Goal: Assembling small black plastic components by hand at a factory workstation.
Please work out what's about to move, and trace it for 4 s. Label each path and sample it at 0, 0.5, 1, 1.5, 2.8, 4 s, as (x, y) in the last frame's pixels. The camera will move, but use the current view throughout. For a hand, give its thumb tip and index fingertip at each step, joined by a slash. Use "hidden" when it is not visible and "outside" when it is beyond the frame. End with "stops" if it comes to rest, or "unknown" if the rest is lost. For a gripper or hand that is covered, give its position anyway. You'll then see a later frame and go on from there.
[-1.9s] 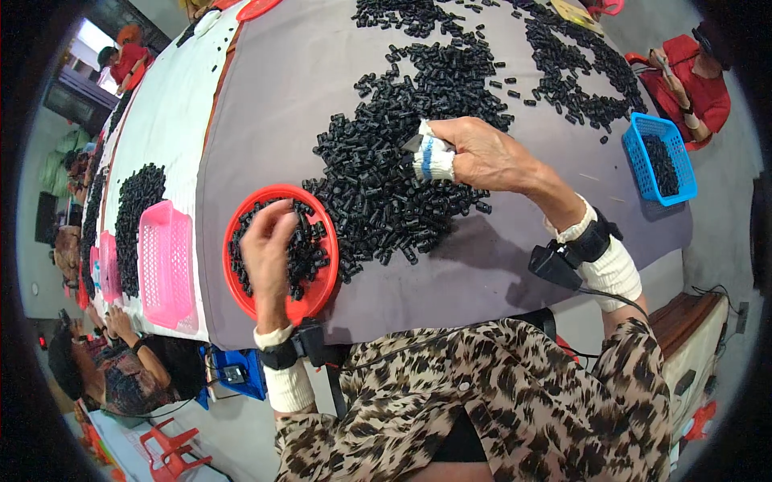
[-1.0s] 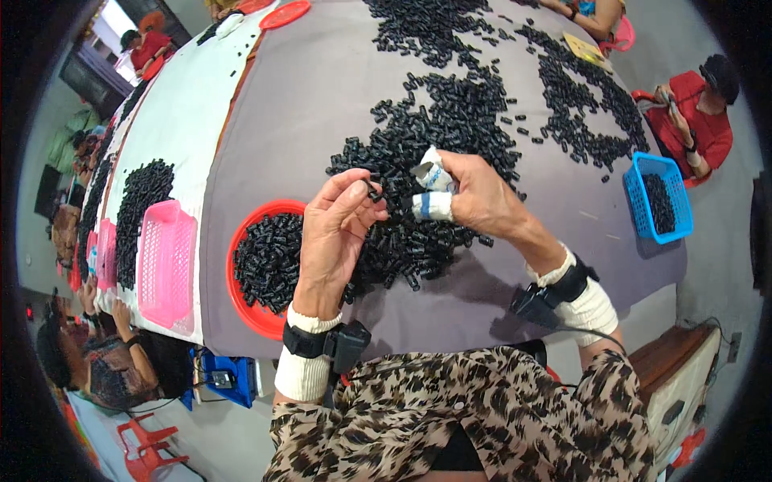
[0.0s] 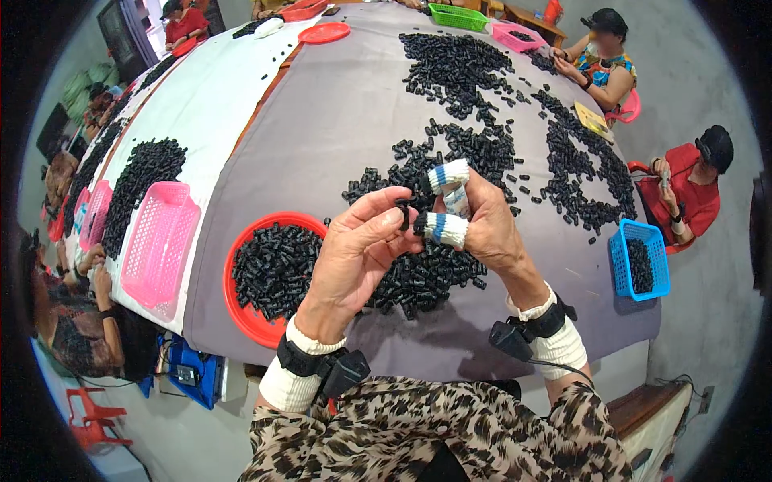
small blade with cloth-wrapped handle: (455, 200) (449, 217) (460, 220) (455, 221) (430, 211) (427, 218)
small black plastic component: (403, 214) (412, 213) (428, 219) (423, 222) (411, 224) (411, 232)
left hand: (389, 211)/(402, 191) (389, 203)/(404, 194) (408, 209)/(414, 204) (418, 215)/(413, 203) (397, 212)/(411, 193) (398, 218)/(413, 200)
right hand: (421, 224)/(429, 192) (414, 236)/(423, 198) (431, 235)/(432, 210) (426, 240)/(426, 213) (411, 247)/(429, 218) (421, 247)/(430, 230)

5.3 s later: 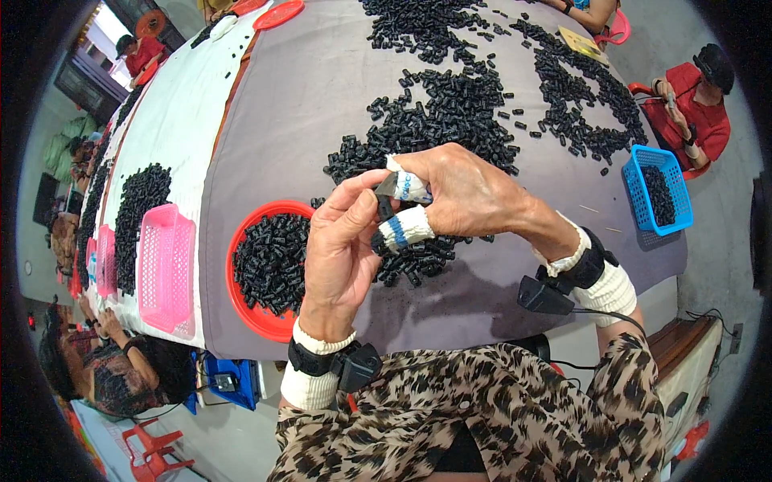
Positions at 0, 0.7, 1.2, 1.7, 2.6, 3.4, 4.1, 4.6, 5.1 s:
left hand: (362, 193)/(379, 171) (367, 193)/(382, 173) (361, 195)/(379, 170) (362, 197)/(380, 172) (368, 199)/(383, 175) (382, 193)/(388, 174) unknown

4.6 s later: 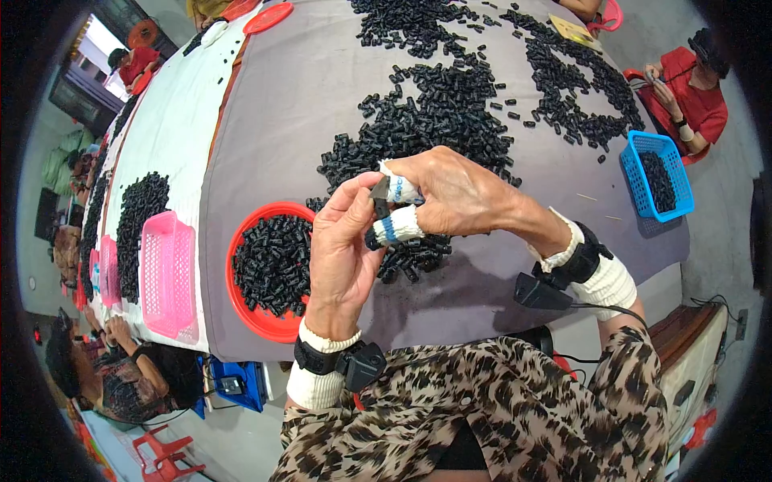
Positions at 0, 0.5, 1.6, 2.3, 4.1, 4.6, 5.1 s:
small blade with cloth-wrapped handle: (392, 188) (392, 187) (377, 184) (450, 180) (415, 157) (395, 183) (420, 173)
small black plastic component: (381, 208) (381, 209) (288, 235) hidden hidden hidden hidden
small black plastic component: hidden hidden hidden hidden (351, 187) (368, 193) (387, 177)
left hand: (358, 193)/(376, 174) (358, 193)/(373, 175) (273, 226)/(278, 214) (406, 248)/(403, 230) (340, 193)/(349, 161) (363, 190)/(364, 170) (356, 179)/(366, 164)
right hand: (389, 227)/(398, 203) (387, 233)/(396, 203) (377, 215)/(392, 196) (461, 199)/(460, 197) (384, 188)/(380, 156) (378, 212)/(370, 172) (386, 199)/(389, 163)

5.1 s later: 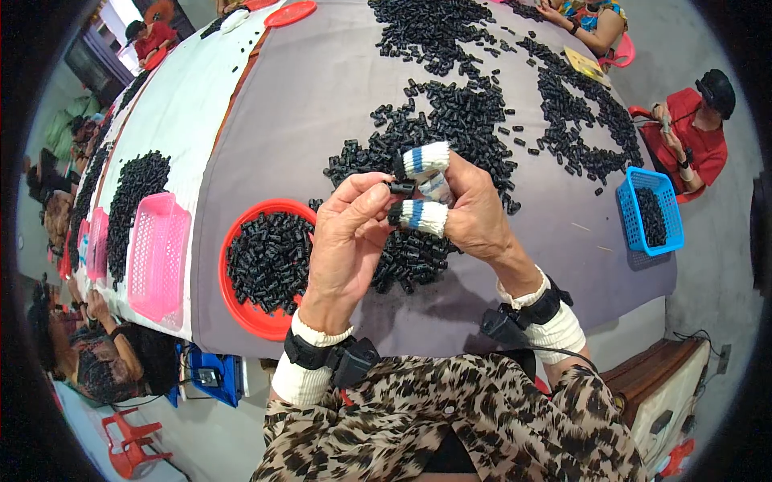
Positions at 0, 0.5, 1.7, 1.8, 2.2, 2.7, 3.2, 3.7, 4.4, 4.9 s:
small blade with cloth-wrapped handle: (434, 188) (441, 191) (390, 165) (383, 168) (381, 174) (388, 186) (400, 173) (404, 170) (396, 179) (393, 184)
small black plastic component: (402, 188) (402, 194) (358, 186) (355, 187) (360, 192) (373, 201) (378, 192) (376, 190) (376, 197) (379, 203)
left hand: (372, 187)/(382, 173) (384, 191)/(390, 170) (333, 179)/(357, 152) (331, 178)/(354, 153) (337, 177)/(361, 158) (353, 178)/(373, 162) (363, 183)/(372, 157) (359, 189)/(371, 157) (354, 191)/(369, 161) (359, 194)/(374, 164)
right hand: (399, 209)/(405, 175) (405, 218)/(415, 183) (366, 223)/(387, 181) (361, 226)/(381, 184) (361, 223)/(387, 187) (375, 220)/(396, 192) (386, 210)/(402, 184) (390, 209)/(403, 183) (381, 222)/(401, 190) (383, 227)/(405, 200)

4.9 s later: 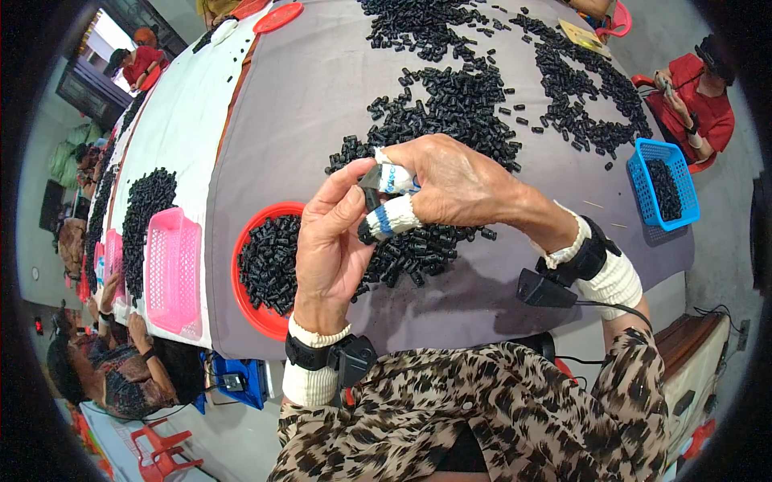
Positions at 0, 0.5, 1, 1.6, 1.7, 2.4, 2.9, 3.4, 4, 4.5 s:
left hand: (350, 192)/(363, 159) (353, 193)/(367, 165) (347, 201)/(358, 163) (353, 198)/(368, 165) (353, 198)/(368, 165) (354, 196)/(364, 170) (356, 195)/(366, 171) (366, 195)/(368, 170) (351, 192)/(366, 168) (356, 192)/(370, 171)
right hand: (377, 223)/(400, 193) (382, 218)/(398, 195) (381, 238)/(395, 201) (387, 228)/(402, 196) (391, 222)/(400, 197) (386, 225)/(399, 196) (386, 224)/(398, 201) (377, 221)/(396, 186) (379, 224)/(395, 192) (389, 224)/(403, 199)

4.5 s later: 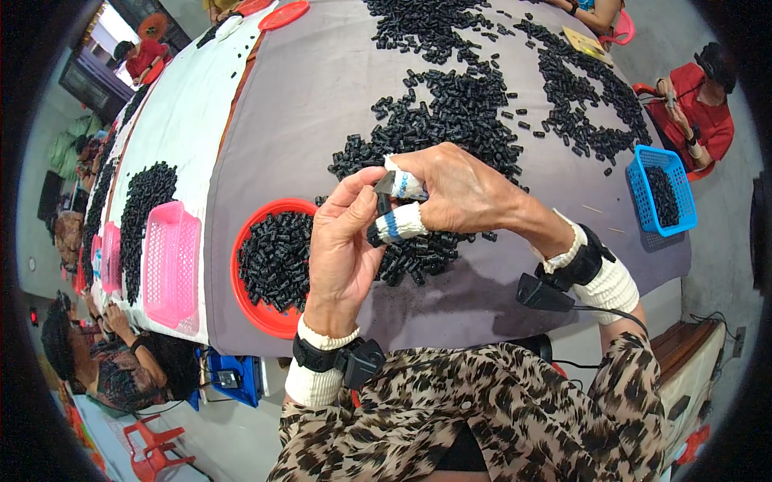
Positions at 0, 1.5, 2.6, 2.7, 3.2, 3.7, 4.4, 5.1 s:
small blade with cloth-wrapped handle: (397, 183) (443, 175) (402, 167) (406, 161) (420, 162) (417, 173) (404, 174) (401, 186)
small black plastic component: hidden hidden (364, 187) (369, 190) (369, 180) (380, 187) (381, 194) (386, 203)
left hand: (364, 188)/(378, 168) (414, 241)/(417, 227) (348, 182)/(353, 164) (350, 189)/(357, 174) (353, 178)/(365, 161) (361, 181)/(375, 162) (360, 186)/(376, 159) (370, 189)/(381, 168)
right hand: (395, 221)/(409, 196) (458, 191)/(454, 188) (373, 196)/(378, 171) (373, 189)/(385, 169) (390, 188)/(391, 157) (391, 199)/(389, 163) (388, 215)/(403, 188) (388, 226)/(395, 193)

